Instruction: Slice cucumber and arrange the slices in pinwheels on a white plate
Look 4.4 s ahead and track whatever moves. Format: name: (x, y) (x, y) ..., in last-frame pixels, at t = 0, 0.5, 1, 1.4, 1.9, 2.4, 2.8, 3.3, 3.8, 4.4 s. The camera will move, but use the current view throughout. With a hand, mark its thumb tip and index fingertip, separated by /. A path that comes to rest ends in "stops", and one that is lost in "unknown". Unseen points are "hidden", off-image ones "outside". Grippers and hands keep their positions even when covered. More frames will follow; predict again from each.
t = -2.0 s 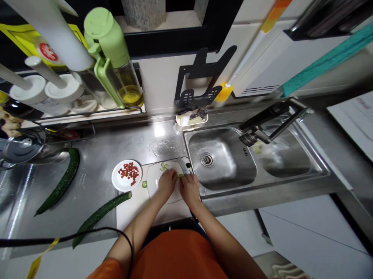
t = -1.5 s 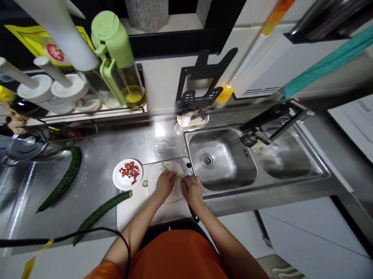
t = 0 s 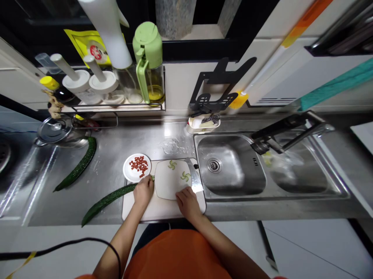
thin cucumber slice: (152, 178) (157, 183) (170, 189) (171, 188) (173, 189) (173, 192) stops
left hand: (151, 181)/(152, 180) (155, 185)/(155, 187) (168, 188)/(168, 189) (170, 184)/(170, 189) (172, 187)/(171, 184) (170, 190)/(172, 191) stops
right hand: (179, 195)/(177, 198) (177, 192)/(173, 192) (173, 188)/(171, 189) (175, 188)/(172, 189) (177, 190)/(175, 191) (178, 192)/(175, 194) (177, 193)/(176, 196) (177, 200)/(172, 197) stops

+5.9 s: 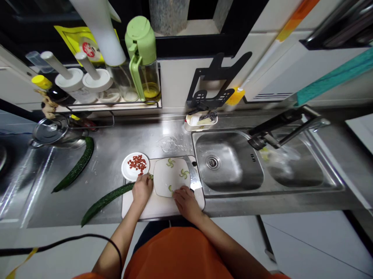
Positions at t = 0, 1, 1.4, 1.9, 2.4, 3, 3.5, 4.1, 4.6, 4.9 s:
thin cucumber slice: (151, 177) (167, 186) (168, 185) (169, 186) (170, 189) stops
left hand: (149, 179)/(149, 178) (165, 183)/(165, 185) (167, 181)/(166, 185) (167, 184)/(166, 182) (167, 191)/(169, 190) (168, 192)/(171, 192) (168, 192)/(171, 193) (167, 192)/(170, 192) (156, 185)/(158, 185) (149, 181)/(148, 176)
right hand: (177, 198)/(172, 196) (170, 184)/(169, 185) (170, 185)/(169, 186) (172, 185)/(170, 186) (174, 186)/(172, 189) (174, 186)/(173, 189) (174, 186)/(173, 189) (174, 187)/(174, 189) (175, 188)/(175, 190) (175, 189)/(176, 192)

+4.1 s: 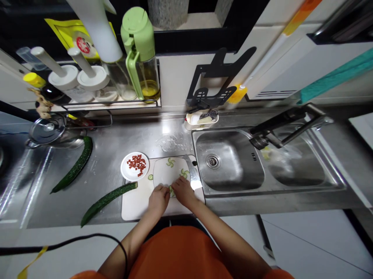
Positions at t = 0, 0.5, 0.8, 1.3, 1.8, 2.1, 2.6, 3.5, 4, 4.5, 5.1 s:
thin cucumber slice: (150, 177) (150, 177) (150, 177) (151, 178) (150, 178) (151, 177) (151, 177) (151, 178) (151, 179) (158, 187) (163, 193)
left hand: (167, 192)/(170, 192) (156, 185)/(158, 185) (149, 182)/(148, 176) (150, 181)/(150, 175) (150, 181)/(149, 175) (150, 180)/(149, 177) (149, 181)/(150, 179) (148, 182)/(151, 182) (149, 182)/(151, 183) (157, 188)/(157, 186) (164, 193)/(163, 190)
right hand: (174, 187)/(174, 189) (175, 188)/(175, 190) (175, 189)/(176, 192) (176, 191)/(176, 193) (175, 191)/(175, 193) (176, 191)/(175, 193) (176, 190)/(175, 193) (175, 189)/(175, 191) (175, 190)/(174, 192) (166, 187)/(163, 185) (166, 193)/(166, 192)

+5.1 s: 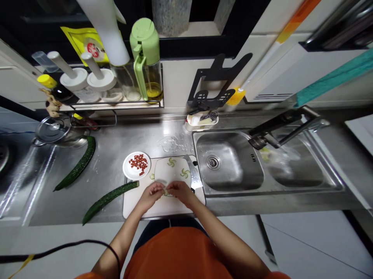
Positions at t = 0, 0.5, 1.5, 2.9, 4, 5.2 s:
thin cucumber slice: (165, 191) (166, 189) (159, 174) stops
right hand: (167, 191)/(167, 190) (167, 190)/(166, 191) (164, 172)/(162, 175) (166, 181)/(162, 175) (168, 185)/(165, 181) (168, 185)/(165, 182)

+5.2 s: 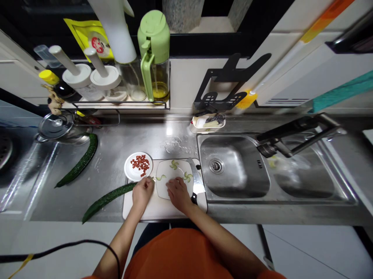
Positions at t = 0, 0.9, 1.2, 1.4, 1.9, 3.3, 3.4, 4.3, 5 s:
thin cucumber slice: (152, 179) (157, 182) (159, 182) (160, 182) (161, 180) stops
left hand: (151, 182)/(151, 183) (156, 179)/(157, 183) (158, 182)/(159, 180) (158, 183)/(159, 179) (159, 180)/(159, 178) (160, 175)/(162, 173) (160, 175)/(161, 175) (143, 175)/(146, 173) (139, 175)/(141, 176)
right hand: (170, 189)/(166, 185) (161, 183)/(158, 184) (161, 185)/(158, 186) (163, 184)/(160, 184) (166, 183)/(163, 183) (165, 179)/(162, 180) (165, 179)/(162, 180) (169, 184)/(166, 184) (172, 187)/(168, 187)

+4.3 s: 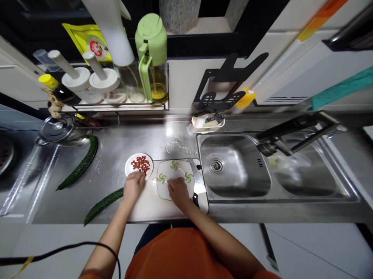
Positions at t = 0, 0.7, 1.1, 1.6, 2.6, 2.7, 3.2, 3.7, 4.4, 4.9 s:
left hand: (144, 176)/(146, 174) (140, 177)/(142, 177) (139, 176)/(141, 177) (140, 176)/(141, 179) (141, 177)/(142, 178) (141, 176)/(143, 178) (143, 174)/(144, 176) (142, 176)/(142, 178) (162, 180)/(163, 183) (161, 180)/(163, 182)

